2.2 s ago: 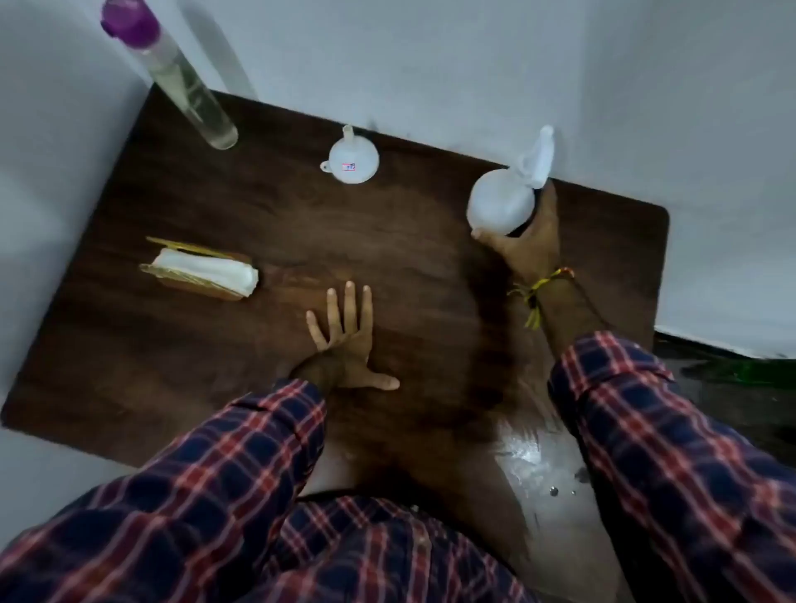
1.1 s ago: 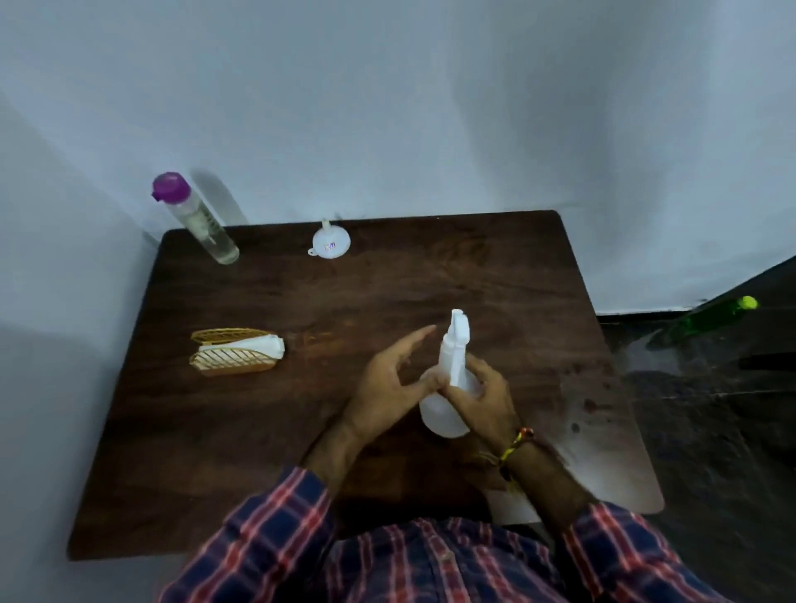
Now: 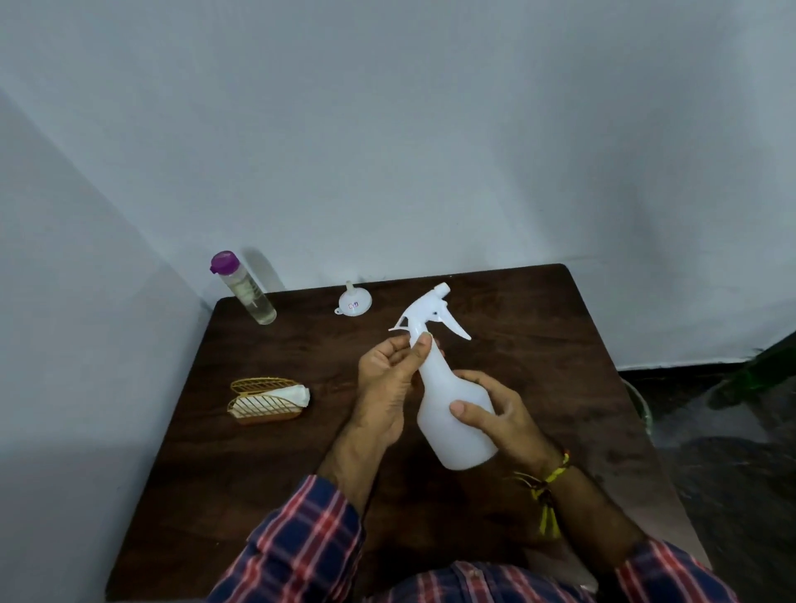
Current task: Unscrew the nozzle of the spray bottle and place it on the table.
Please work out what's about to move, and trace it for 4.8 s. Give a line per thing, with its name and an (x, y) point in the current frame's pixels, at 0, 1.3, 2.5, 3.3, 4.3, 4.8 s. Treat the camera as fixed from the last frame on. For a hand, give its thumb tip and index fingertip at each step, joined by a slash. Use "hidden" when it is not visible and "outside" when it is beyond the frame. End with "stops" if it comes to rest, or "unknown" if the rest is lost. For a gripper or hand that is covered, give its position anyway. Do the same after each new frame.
white spray bottle body: (453, 418) (465, 411) (467, 424) (497, 418) (485, 406) (452, 404)
white trigger spray nozzle with tube: (427, 312) (425, 307) (356, 253) (322, 299) (355, 375) (357, 400)
left hand: (429, 339)/(429, 338) (432, 342)/(430, 332) (376, 280)/(362, 268) (344, 312)/(324, 307) (354, 385)/(357, 385) (353, 406)/(351, 415)
right hand: (454, 405)/(446, 374) (465, 402)/(453, 372) (452, 460)/(460, 394) (473, 441)/(499, 389) (465, 426)/(498, 381) (433, 429)/(464, 386)

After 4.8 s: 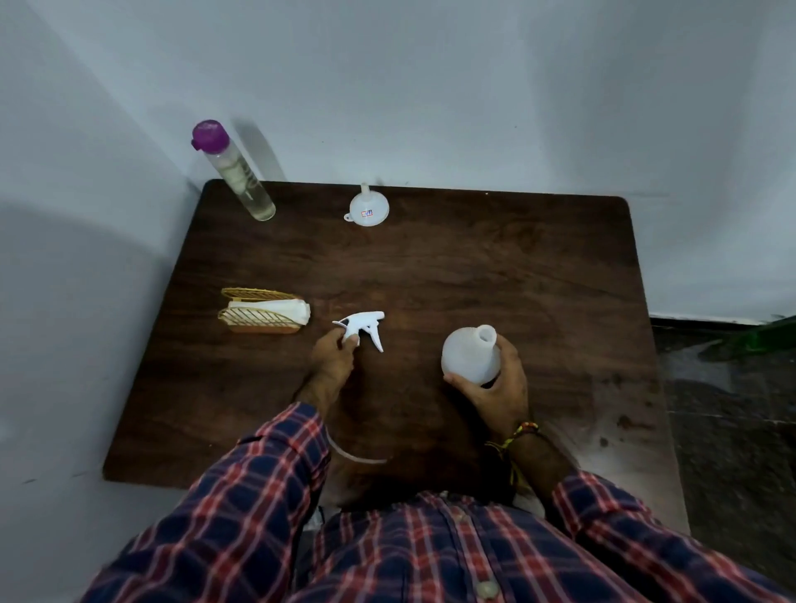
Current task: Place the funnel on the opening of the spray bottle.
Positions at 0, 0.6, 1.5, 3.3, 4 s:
white spray bottle body: (471, 354) (464, 363) (450, 390) stops
white trigger spray nozzle with tube: (362, 326) (367, 339) stops
white plastic funnel: (368, 208) (368, 208) (368, 208) (342, 194) (457, 313)
left hand: (357, 333)/(353, 340) (358, 369)/(337, 352) (336, 344)/(326, 325) (348, 366)/(335, 328) (373, 365)/(356, 325)
right hand: (445, 376)/(487, 335) (439, 386)/(491, 337) (494, 357)/(516, 328) (331, 173)/(339, 181) (516, 271)/(454, 302)

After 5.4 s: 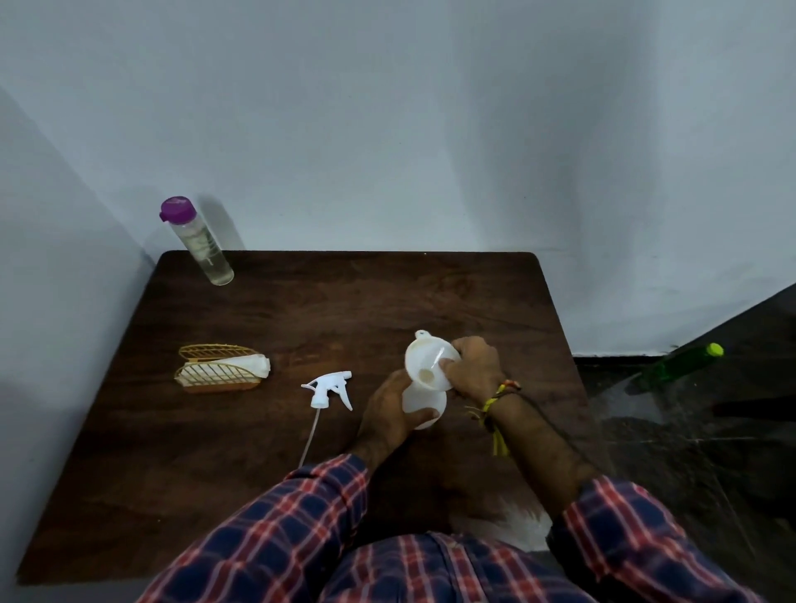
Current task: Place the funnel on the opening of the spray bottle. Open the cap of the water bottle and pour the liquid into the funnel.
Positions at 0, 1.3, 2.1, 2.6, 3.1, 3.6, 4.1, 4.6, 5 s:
clear water bottle: (205, 250) (205, 250) (205, 250) (201, 246) (189, 243) (282, 311) (414, 322) (506, 314) (525, 312)
purple bottle cap: (177, 210) (177, 210) (177, 210) (176, 210) (158, 198) (252, 227) (399, 231) (556, 229) (571, 225)
left hand: (440, 410)/(418, 374) (275, 419)/(247, 398) (240, 455)/(158, 428) (242, 453)/(162, 427) (239, 452)/(159, 426) (224, 379)/(180, 359) (393, 270)/(393, 210) (590, 256)/(565, 209) (631, 254)/(603, 243)
right hand: (446, 358)/(447, 358) (364, 333)/(361, 317) (201, 306)/(221, 290) (164, 261)/(202, 242) (149, 251)/(181, 242) (220, 315)/(252, 294) (372, 339)/(394, 304) (477, 320)/(514, 306) (501, 324)/(533, 296)

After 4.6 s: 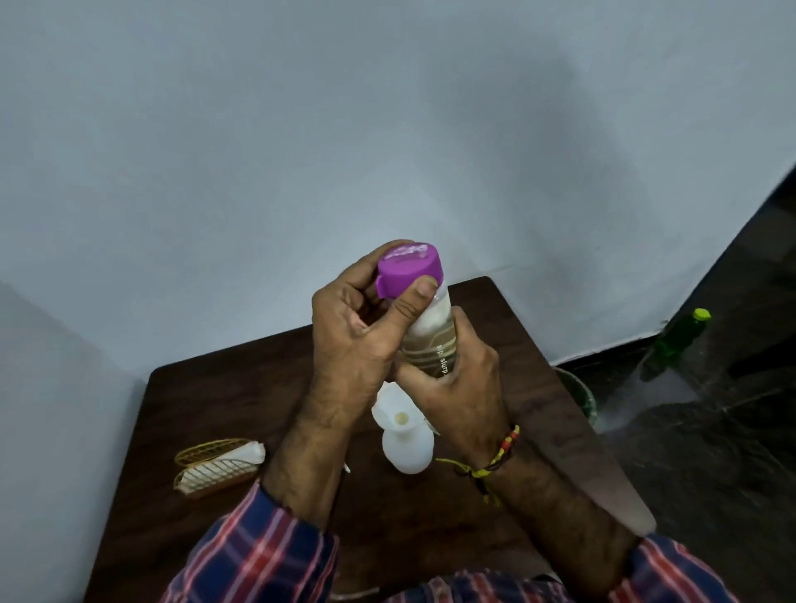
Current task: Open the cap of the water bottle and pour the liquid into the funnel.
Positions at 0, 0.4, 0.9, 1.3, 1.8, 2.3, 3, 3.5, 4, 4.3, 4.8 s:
clear water bottle: (430, 341) (448, 334) (446, 345) (449, 348) (452, 357) (463, 351) (461, 352) (461, 366) (456, 365) (445, 369) (445, 370)
purple bottle cap: (409, 269) (432, 260) (424, 272) (437, 282) (433, 293) (446, 286) (449, 287) (441, 306) (436, 303) (416, 312) (425, 323)
left hand: (433, 282)/(415, 251) (478, 269)/(461, 266) (468, 272)/(425, 266) (429, 268)/(432, 252) (435, 286)/(435, 265) (459, 302)/(456, 265) (417, 295)/(440, 269) (419, 315)/(441, 281) (465, 317)/(445, 283) (463, 302)/(403, 304) (432, 354)/(447, 298)
right hand: (394, 354)/(420, 333) (416, 351)/(435, 320) (417, 358)/(434, 335) (419, 360)/(437, 340) (423, 370)/(441, 346) (433, 364)/(448, 334) (430, 366)/(440, 332) (429, 381)/(434, 342) (425, 379)/(436, 345) (413, 383)/(432, 353) (420, 383)/(437, 357)

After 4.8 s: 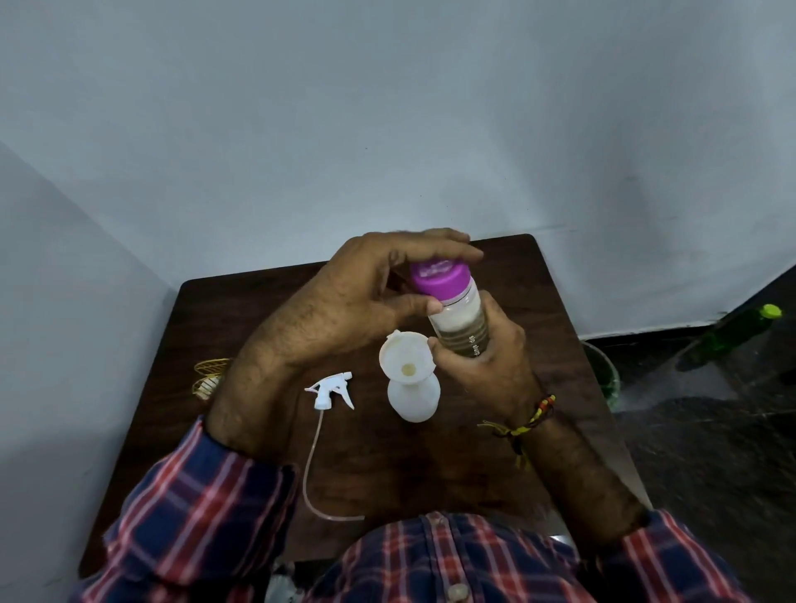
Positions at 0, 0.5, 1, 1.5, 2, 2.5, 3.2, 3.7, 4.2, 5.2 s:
clear water bottle: (460, 329) (461, 324) (470, 321) (453, 331) (467, 339) (472, 349) (471, 363) (480, 366) (486, 364) (491, 362)
purple bottle cap: (440, 276) (430, 253) (385, 263) (344, 368) (362, 430) hidden hidden (343, 426) (343, 426) hidden
left hand: (445, 312)/(474, 251) (487, 260)/(442, 237) (400, 251)/(395, 240) (373, 375)/(340, 352) (379, 448)/(361, 414) (419, 408)/(359, 340) (435, 380)/(393, 331) stops
right hand: (431, 340)/(453, 314) (430, 337)/(453, 311) (434, 338)/(458, 306) (422, 349)/(447, 319) (434, 357)/(466, 329) (444, 368)/(469, 337) (463, 386)/(476, 349) (478, 387)/(484, 347) (484, 387)/(486, 344) (482, 383)/(486, 339)

